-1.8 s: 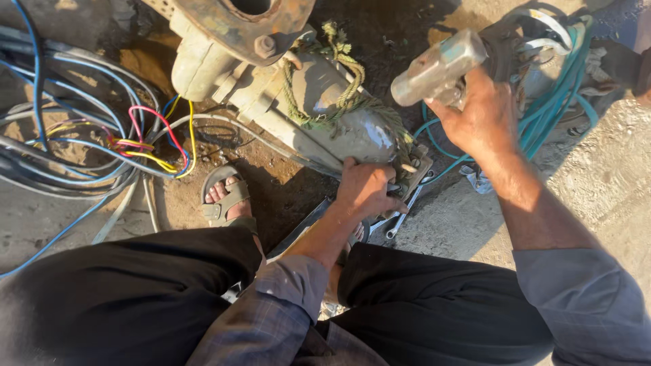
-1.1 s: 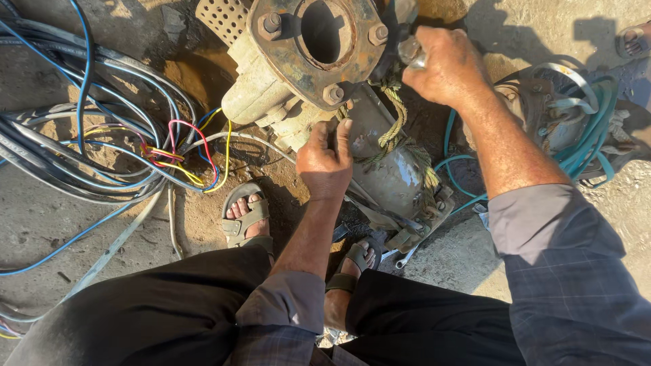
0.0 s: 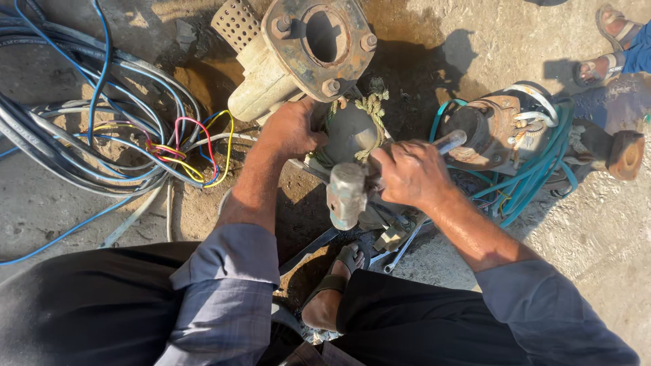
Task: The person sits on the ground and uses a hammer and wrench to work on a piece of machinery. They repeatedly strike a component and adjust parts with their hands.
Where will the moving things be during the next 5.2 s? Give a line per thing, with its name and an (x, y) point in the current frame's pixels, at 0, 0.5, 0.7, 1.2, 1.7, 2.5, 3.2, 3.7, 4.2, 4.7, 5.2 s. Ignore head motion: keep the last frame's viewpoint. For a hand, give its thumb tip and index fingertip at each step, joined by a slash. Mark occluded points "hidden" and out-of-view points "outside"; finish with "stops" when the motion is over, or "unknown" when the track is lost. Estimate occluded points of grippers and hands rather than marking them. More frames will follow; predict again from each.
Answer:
steel club hammer: (371, 183) (364, 146) (359, 175) (367, 172) (373, 141) (384, 133) (393, 122) (386, 136) (422, 133) (352, 143) (361, 140)
left hand: (319, 143)/(321, 100) (316, 142)/(319, 110) (313, 142)/(319, 107) (312, 142)/(319, 112) (313, 141)/(317, 115) (311, 139)/(316, 110) (312, 137)/(313, 116) (312, 135)/(318, 106) (312, 129)/(318, 109) (307, 124)/(312, 115) (307, 123)/(315, 111)
right hand: (378, 173)/(381, 150) (377, 160)/(376, 147) (376, 163)/(376, 152) (387, 149)/(388, 145) (387, 147)/(389, 145) (398, 137)/(401, 134) (406, 121)/(406, 119) (404, 118)/(405, 115) (396, 130)/(398, 126) (329, 144)/(333, 153) (339, 145)/(346, 147)

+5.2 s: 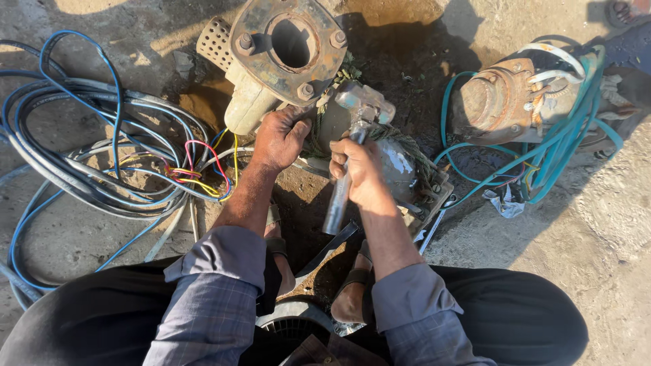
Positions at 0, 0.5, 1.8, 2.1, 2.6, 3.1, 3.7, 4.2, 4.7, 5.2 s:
steel club hammer: (356, 134) (314, 244) (309, 251) stops
knotted green rope: (392, 135) (392, 135) (355, 132) (354, 141) (367, 125) (369, 129) (368, 119) (399, 160) stops
flat steel chisel bar: (328, 249) (328, 249) (328, 249) (328, 249) (328, 249) (328, 249) (328, 249) (334, 249) (339, 250) (397, 168)
left hand: (303, 126)/(310, 112) (336, 103)/(313, 89) (328, 116)/(333, 87) (346, 124)/(349, 92) (365, 118)/(355, 90) (359, 106)/(352, 86) (357, 93)/(343, 86) (332, 143)/(333, 106) (346, 148)/(325, 139) (316, 128)/(301, 99)
right hand: (338, 141)/(346, 142) (297, 241)/(299, 234) (383, 168)/(380, 153) (373, 175)/(371, 165) (369, 159)/(370, 150) (368, 148)/(371, 140) (353, 162)/(365, 137) (323, 235)/(336, 240) (326, 227)/(334, 235) (371, 169)/(372, 159)

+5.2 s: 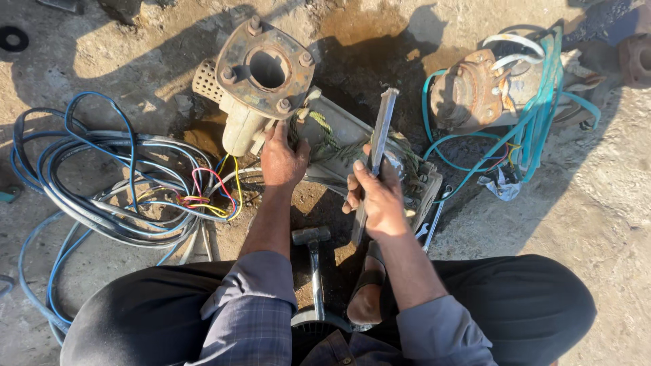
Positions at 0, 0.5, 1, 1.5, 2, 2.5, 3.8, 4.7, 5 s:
knotted green rope: (346, 148) (346, 148) (346, 148) (346, 148) (346, 148) (346, 148) (346, 148) (346, 148) (299, 115)
flat steel chisel bar: (374, 163) (322, 156) (356, 137) (356, 129) (350, 135) (353, 145) (373, 182) (336, 243) (325, 260)
left hand: (303, 143)/(286, 119) (297, 146)/(288, 120) (298, 149)/(286, 120) (300, 155)/(289, 126) (311, 152)/(298, 134) (314, 143)/(294, 127) (312, 125)/(302, 104) (318, 117)/(300, 103) (310, 115)/(296, 103)
right hand: (356, 169)/(358, 162) (322, 147)/(324, 140) (337, 127)/(343, 120) (341, 127)/(346, 118) (342, 132)/(347, 115) (346, 151)/(355, 115) (363, 201)/(371, 172) (329, 185)/(331, 178) (332, 124)/(328, 91)

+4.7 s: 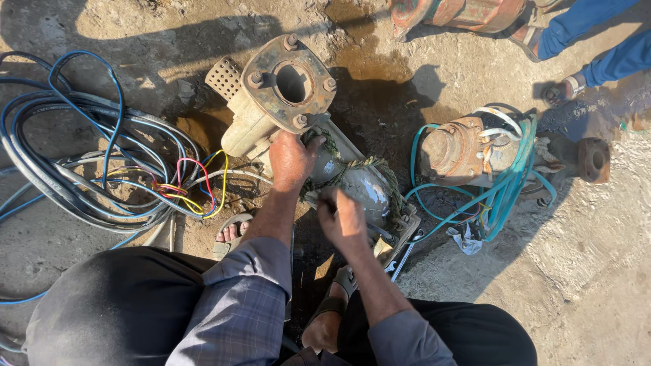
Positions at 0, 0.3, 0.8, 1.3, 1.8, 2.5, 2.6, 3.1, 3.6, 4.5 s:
knotted green rope: (356, 165) (323, 136) (369, 122) (351, 156) (371, 151) (357, 159) (356, 169) (320, 167) (321, 191) (324, 133)
flat steel chisel bar: (311, 264) (296, 280) (296, 280) (296, 280) (296, 280) (296, 280) (296, 280) hidden hidden hidden
left hand: (323, 139)/(310, 122) (317, 136)/(307, 121) (317, 150)/(312, 126) (312, 146)/(307, 129) (304, 153)/(300, 124) (321, 156)/(324, 115) (320, 156)/(322, 120) (309, 143)/(298, 131) (312, 155)/(305, 134) (310, 146)/(314, 141)
right hand: (317, 206)/(321, 200) (333, 148)/(336, 118) (389, 115)/(393, 100) (370, 198)/(370, 181) (379, 193)/(372, 177) (381, 201)/(387, 191) (367, 206)/(379, 204) (328, 124)/(332, 136) (310, 131)/(334, 133) (320, 150)/(332, 147)

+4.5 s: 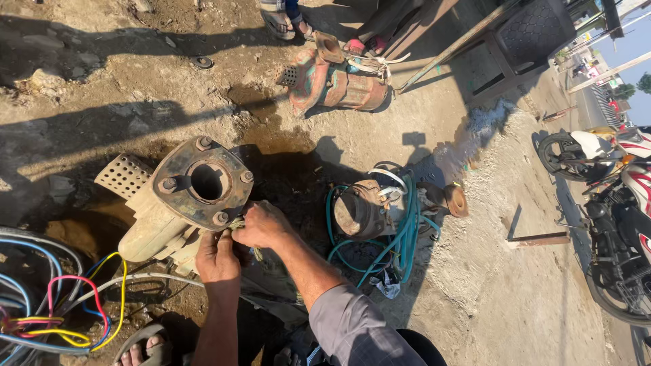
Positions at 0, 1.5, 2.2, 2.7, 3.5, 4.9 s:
knotted green rope: (242, 226) (244, 214) (241, 211) (244, 220) (241, 218) (293, 244)
left hand: (225, 232)/(228, 226) (227, 240)/(226, 229) (225, 234)/(221, 228) (227, 236)/(217, 228) (221, 232)/(215, 225) (226, 229)/(230, 222)
right hand: (236, 234)/(248, 227) (218, 227)/(246, 225) (217, 220)/(240, 225) (231, 227)/(244, 217) (226, 225)/(244, 221) (241, 230)/(241, 220)

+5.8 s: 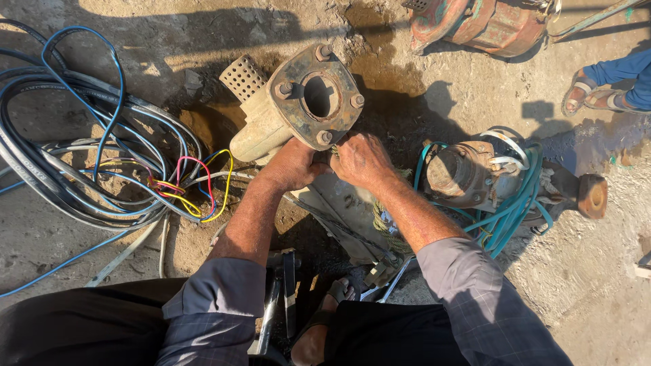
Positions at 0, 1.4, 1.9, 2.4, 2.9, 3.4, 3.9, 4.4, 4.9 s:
knotted green rope: (382, 211) (384, 213) (388, 217) (377, 211) (364, 204) (351, 199) (362, 196) (372, 206) (384, 217)
left hand: (327, 171)/(335, 138) (327, 165)/(331, 137) (326, 162)/(322, 147) (325, 162)/(323, 138) (317, 134)/(323, 157) (318, 133)/(330, 149) (323, 156)/(311, 144) (336, 151)/(330, 144) (361, 179)/(327, 154)

